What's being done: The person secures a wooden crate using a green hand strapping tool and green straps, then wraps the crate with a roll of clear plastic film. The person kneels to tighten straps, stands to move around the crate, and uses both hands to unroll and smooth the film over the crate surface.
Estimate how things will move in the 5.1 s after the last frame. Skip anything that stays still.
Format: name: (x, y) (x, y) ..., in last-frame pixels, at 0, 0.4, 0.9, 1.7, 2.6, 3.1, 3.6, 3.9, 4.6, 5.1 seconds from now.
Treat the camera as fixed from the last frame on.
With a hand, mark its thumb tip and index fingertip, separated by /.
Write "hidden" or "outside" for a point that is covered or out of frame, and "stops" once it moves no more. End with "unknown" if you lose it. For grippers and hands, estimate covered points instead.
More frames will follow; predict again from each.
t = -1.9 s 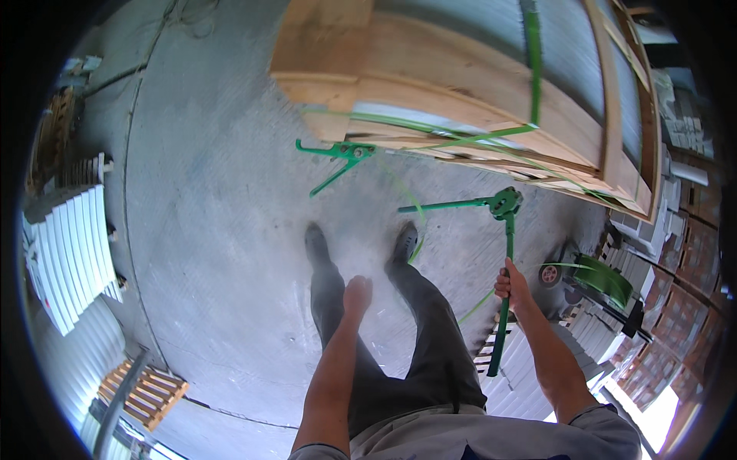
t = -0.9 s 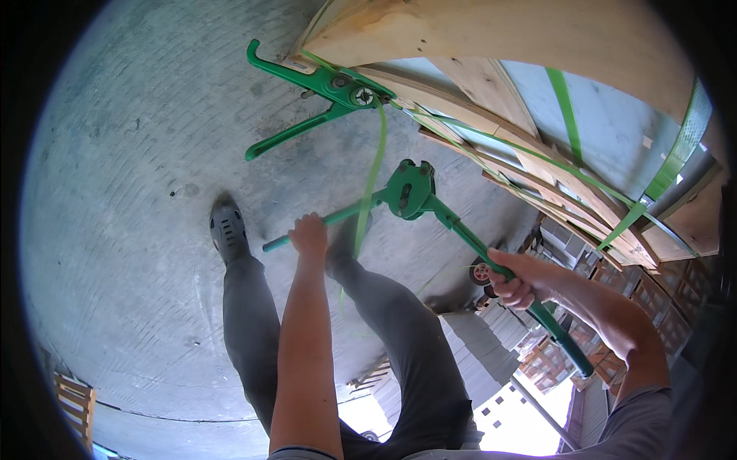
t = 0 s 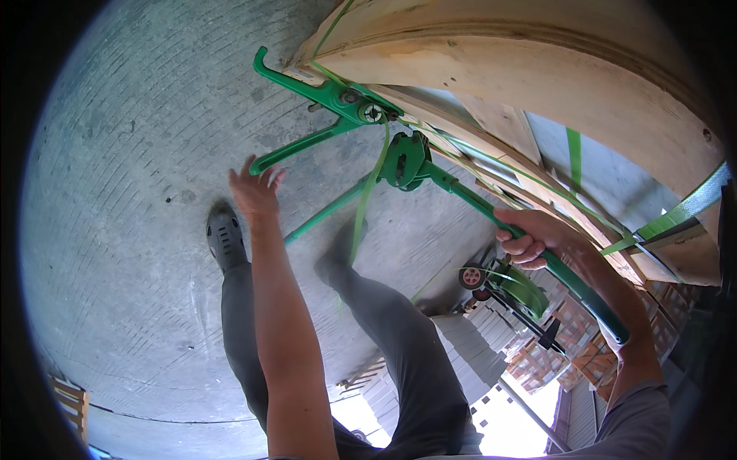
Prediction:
green long-handled strap crimper: (408, 167) (407, 164) (410, 161) (410, 156) (409, 156) (405, 159) (396, 155) (394, 154) (393, 151) (399, 148)
left hand: (242, 170)/(262, 157) (260, 140)/(278, 155) (264, 149)/(277, 165) (266, 147)/(279, 165) (265, 148)/(278, 165) (259, 187)/(267, 191) (380, 311)/(368, 323) (343, 282)/(333, 291) (333, 245)/(310, 229) (325, 208)/(315, 210)
right hand: (498, 211)/(512, 237) (497, 203)/(511, 230) (497, 199)/(512, 226) (494, 190)/(510, 214) (477, 213)/(494, 234) (409, 246)/(415, 268) (376, 241)/(373, 252) (353, 231)/(351, 237) (346, 244)/(351, 255) (512, 222)/(513, 229)

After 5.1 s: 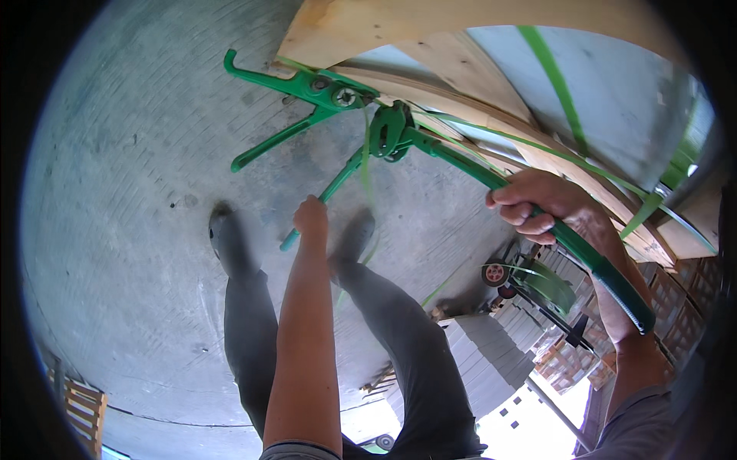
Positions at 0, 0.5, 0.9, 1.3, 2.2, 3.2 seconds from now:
green long-handled strap crimper: (393, 136) (404, 160) (471, 251) outside (690, 242) (630, 226)
left hand: (327, 205)/(318, 208) (357, 251)/(346, 245) (328, 312)/(320, 310) (393, 324)/(415, 293) (695, 296)/(682, 285) unknown
right hand: (508, 195)/(510, 203) (516, 260)/(533, 269) (508, 391)/(508, 384) outside (645, 358)/(627, 357) (490, 313)/(484, 310)

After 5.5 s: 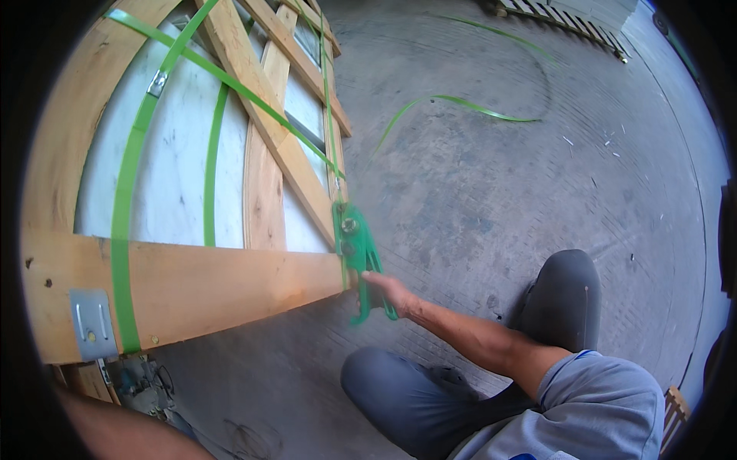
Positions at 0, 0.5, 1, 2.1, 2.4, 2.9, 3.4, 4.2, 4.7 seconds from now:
green strap tensioner: (357, 247) (358, 246) (433, 191) hidden hidden hidden hidden hidden hidden
loose length of green plastic strap: (443, 98) (443, 98) (414, 98) hidden hidden hidden hidden hidden hidden
right hand: (365, 271)/(359, 284) (365, 270)/(373, 284) (432, 220)/(439, 241) unknown

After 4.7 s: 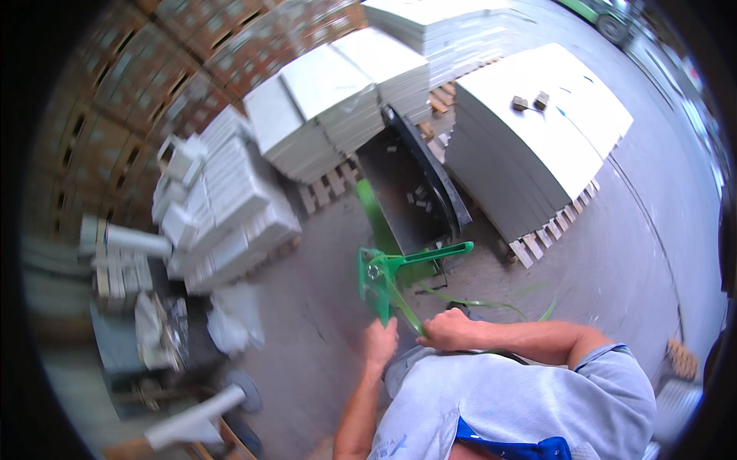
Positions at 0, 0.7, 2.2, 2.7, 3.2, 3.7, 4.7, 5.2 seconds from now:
green strap tensioner: (378, 276) (383, 274) (367, 164) stops
loose length of green plastic strap: (443, 316) (452, 268) (450, 392) (540, 359) (500, 352) (500, 352) (434, 319) (457, 316)
green strap reel on wheeled dispenser: (386, 236) (386, 236) (386, 236) (386, 236) (386, 236) (401, 248) stops
left hand: (393, 320)/(394, 332) (355, 301)/(349, 295) (348, 167)/(345, 163) (340, 236)/(345, 229) (453, 159)/(425, 161) (458, 159)/(431, 162) (455, 155)/(432, 156) (454, 155)/(431, 155)
right hand: (423, 343)/(435, 333) (451, 278)/(454, 285) (454, 402)/(453, 402) (529, 390)/(536, 406) (390, 305)/(383, 303) (398, 283)/(398, 280) (376, 311)/(372, 308) (390, 305)/(384, 300)

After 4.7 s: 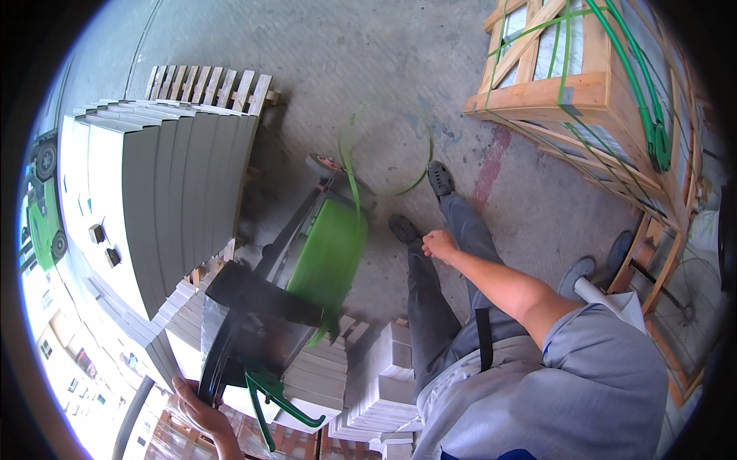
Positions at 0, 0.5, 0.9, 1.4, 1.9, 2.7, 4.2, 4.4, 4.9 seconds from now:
loose length of green plastic strap: (386, 193) (362, 158) (360, 111) (340, 94) (357, 123) (352, 133) hidden (355, 176) (355, 176)
left hand: (172, 382)/(197, 387) (174, 382)/(198, 386) (174, 385)/(196, 388) (173, 388)/(196, 392) (172, 384)/(195, 388) (175, 383)/(197, 387) (181, 369)/(201, 374) (199, 351)/(189, 344) (199, 322)/(189, 316)
right hand: (424, 238)/(423, 242) (406, 226)/(405, 235) (386, 216)/(387, 220) (374, 227)/(373, 222) (345, 346)/(338, 321) (374, 236)/(373, 231) (398, 227)/(399, 235) (444, 213)/(443, 216) (634, 111)/(659, 106)

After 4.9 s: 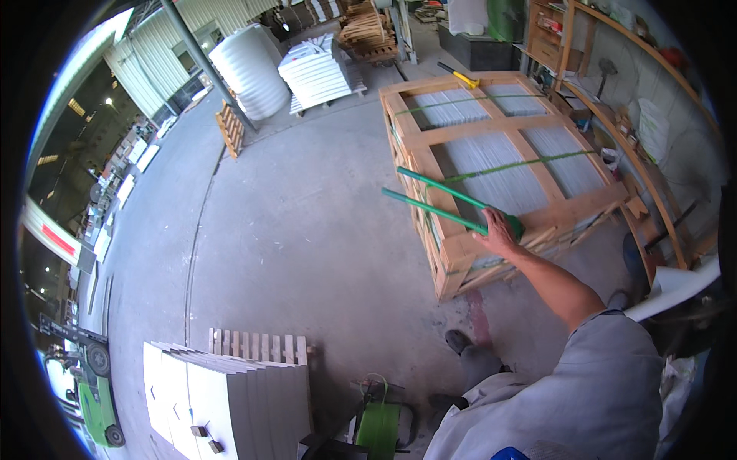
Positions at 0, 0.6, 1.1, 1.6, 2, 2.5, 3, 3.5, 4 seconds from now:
green long-handled strap crimper: (479, 215) (477, 220) (452, 294) (417, 436) outside outside outside stops
left hand: outside (382, 424)/(377, 425) (430, 378)/(418, 376) (429, 453)/outside outside outside (394, 449)/(386, 453) (373, 394)/(372, 397) (295, 319)/(295, 326)
right hand: (476, 234)/(485, 208) (473, 231)/(478, 196) (467, 304)/(442, 274) (448, 432)/(412, 448) (405, 396)/(399, 390) (457, 356)/(457, 353) (437, 301)/(437, 300) (441, 226)/(440, 212) (438, 226)/(441, 220)

